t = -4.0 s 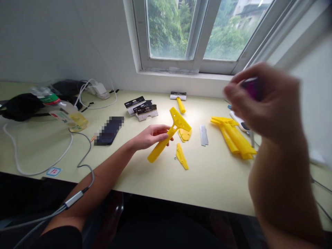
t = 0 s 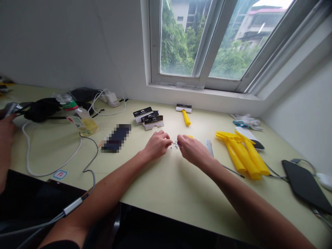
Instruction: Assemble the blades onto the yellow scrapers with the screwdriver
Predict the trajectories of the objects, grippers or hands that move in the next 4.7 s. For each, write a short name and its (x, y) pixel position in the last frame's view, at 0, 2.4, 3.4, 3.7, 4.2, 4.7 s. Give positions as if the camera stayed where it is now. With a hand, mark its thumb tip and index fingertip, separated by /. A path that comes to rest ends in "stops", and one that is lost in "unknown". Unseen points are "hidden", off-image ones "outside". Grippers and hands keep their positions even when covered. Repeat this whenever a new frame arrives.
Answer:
yellow scraper with clamp plate: (186, 117) (190, 109) (184, 134) (184, 135) (188, 135) (202, 125)
black and white cardboard sleeve: (184, 108) (185, 99) (187, 122) (186, 124) (188, 128) (193, 142)
metal scraper blade: hidden hidden (190, 107) (191, 109) (193, 109) (203, 105)
left hand: (171, 144)/(172, 145) (160, 140)/(167, 133) (183, 142)/(187, 138) (182, 143)/(185, 139) (176, 137)/(177, 133) (182, 149)/(185, 150)
right hand: (183, 145)/(181, 146) (193, 117)/(194, 122) (207, 116)/(206, 113) (200, 123)/(200, 119) (203, 118)/(204, 118) (220, 111)/(222, 111)

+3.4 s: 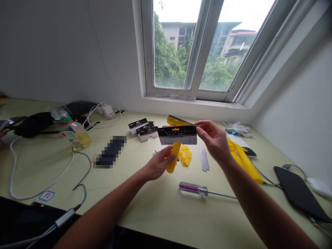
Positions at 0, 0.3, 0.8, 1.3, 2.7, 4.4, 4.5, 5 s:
purple-handled screwdriver: (202, 191) (202, 191) (202, 191) (202, 191) (202, 191) hidden (261, 149) (205, 144)
yellow scraper with clamp plate: (176, 147) (176, 147) (179, 148) (189, 139) (202, 127) (176, 179) (173, 180) (172, 179)
black and white cardboard sleeve: (177, 135) (177, 137) (180, 141) (185, 154) (152, 137) (149, 134) stops
metal scraper blade: (181, 120) (182, 121) (183, 122) (191, 119) (211, 106) (192, 181) (189, 182) (187, 181)
left hand: (176, 154)/(181, 149) (176, 155)/(179, 150) (170, 149)/(171, 145) (176, 161)/(179, 162) (159, 148)/(158, 150) (167, 184)/(168, 179) (166, 185)/(174, 176) (163, 184)/(178, 181)
right hand: (196, 129)/(196, 125) (191, 135)/(191, 131) (193, 130)/(194, 130) (206, 124)/(209, 124) (224, 114)/(226, 116) unknown

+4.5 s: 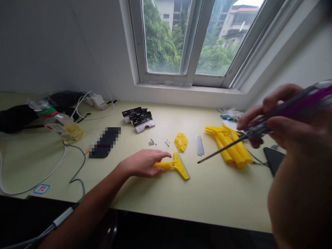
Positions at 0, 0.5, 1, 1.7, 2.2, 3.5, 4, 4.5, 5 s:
purple-handled screwdriver: (259, 129) (200, 130) (195, 125) (189, 126) (188, 127) (203, 127) (189, 127) (189, 127) (186, 136)
left hand: (163, 170)/(171, 162) (160, 170)/(175, 166) (161, 169)/(174, 166) (161, 169)/(174, 167) (161, 169)/(174, 166) (161, 169)/(175, 166) (161, 169)/(175, 166) (160, 169)/(175, 167) (171, 158)/(178, 151)
right hand: (255, 119)/(258, 110) (197, 123)/(204, 120) (190, 118)/(198, 109) (183, 112)/(197, 115) (186, 118)/(194, 116) (208, 112)/(214, 117) (188, 110)/(199, 114) (192, 118)/(192, 119) (185, 119)/(179, 114)

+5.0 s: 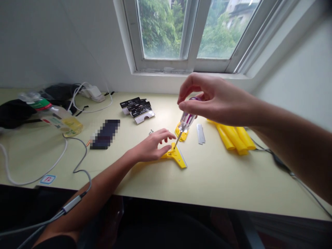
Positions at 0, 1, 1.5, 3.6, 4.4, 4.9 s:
purple-handled screwdriver: (185, 122) (184, 113) (178, 116) (213, 110) (201, 129) (199, 132)
metal scraper blade: (182, 156) (181, 156) (181, 156) (179, 163) (181, 156) (181, 155)
left hand: (171, 147)/(178, 140) (183, 142)/(182, 142) (183, 142)/(181, 143) (182, 153)/(187, 144) (171, 160)/(179, 159) (171, 161)/(178, 159)
right hand: (184, 105)/(178, 99) (189, 108)/(182, 98) (178, 100)/(183, 102) (232, 86)/(222, 89) (205, 105)/(210, 111) (200, 114)/(208, 115)

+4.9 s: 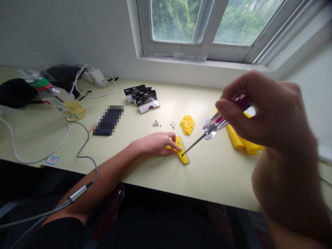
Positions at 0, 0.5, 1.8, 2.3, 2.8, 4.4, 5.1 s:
purple-handled screwdriver: (214, 127) (212, 123) (215, 124) (169, 122) (145, 137) (221, 101) (203, 117)
left hand: (175, 154)/(182, 153) (175, 154)/(182, 152) (176, 153)/(182, 152) (176, 152)/(181, 151) (174, 148)/(176, 144) (171, 149)/(180, 148) (173, 147)/(179, 146)
right hand: (218, 105)/(229, 107) (221, 99)/(220, 99) (212, 95)/(215, 92) (180, 152)/(174, 106) (168, 137)/(161, 137) (206, 102)/(218, 77) (198, 101)/(205, 101)

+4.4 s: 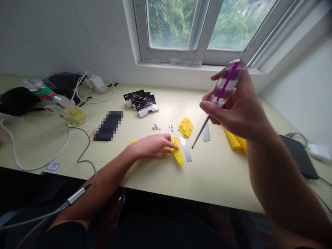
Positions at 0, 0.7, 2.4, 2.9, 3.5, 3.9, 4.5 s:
purple-handled screwdriver: (215, 105) (200, 120) (204, 134) (225, 122) (251, 106) (192, 128) (186, 127)
yellow scraper with clamp plate: (170, 148) (169, 147) (168, 147) (168, 146) (172, 141) (168, 133) (167, 130)
left hand: (171, 152)/(179, 150) (173, 150)/(178, 149) (173, 149)/(177, 149) (172, 150)/(177, 150) (172, 143)/(181, 138) (170, 135)/(175, 130) (169, 133)/(173, 128)
right hand: (202, 106)/(212, 83) (194, 105)/(201, 105) (210, 120)/(213, 113) unknown

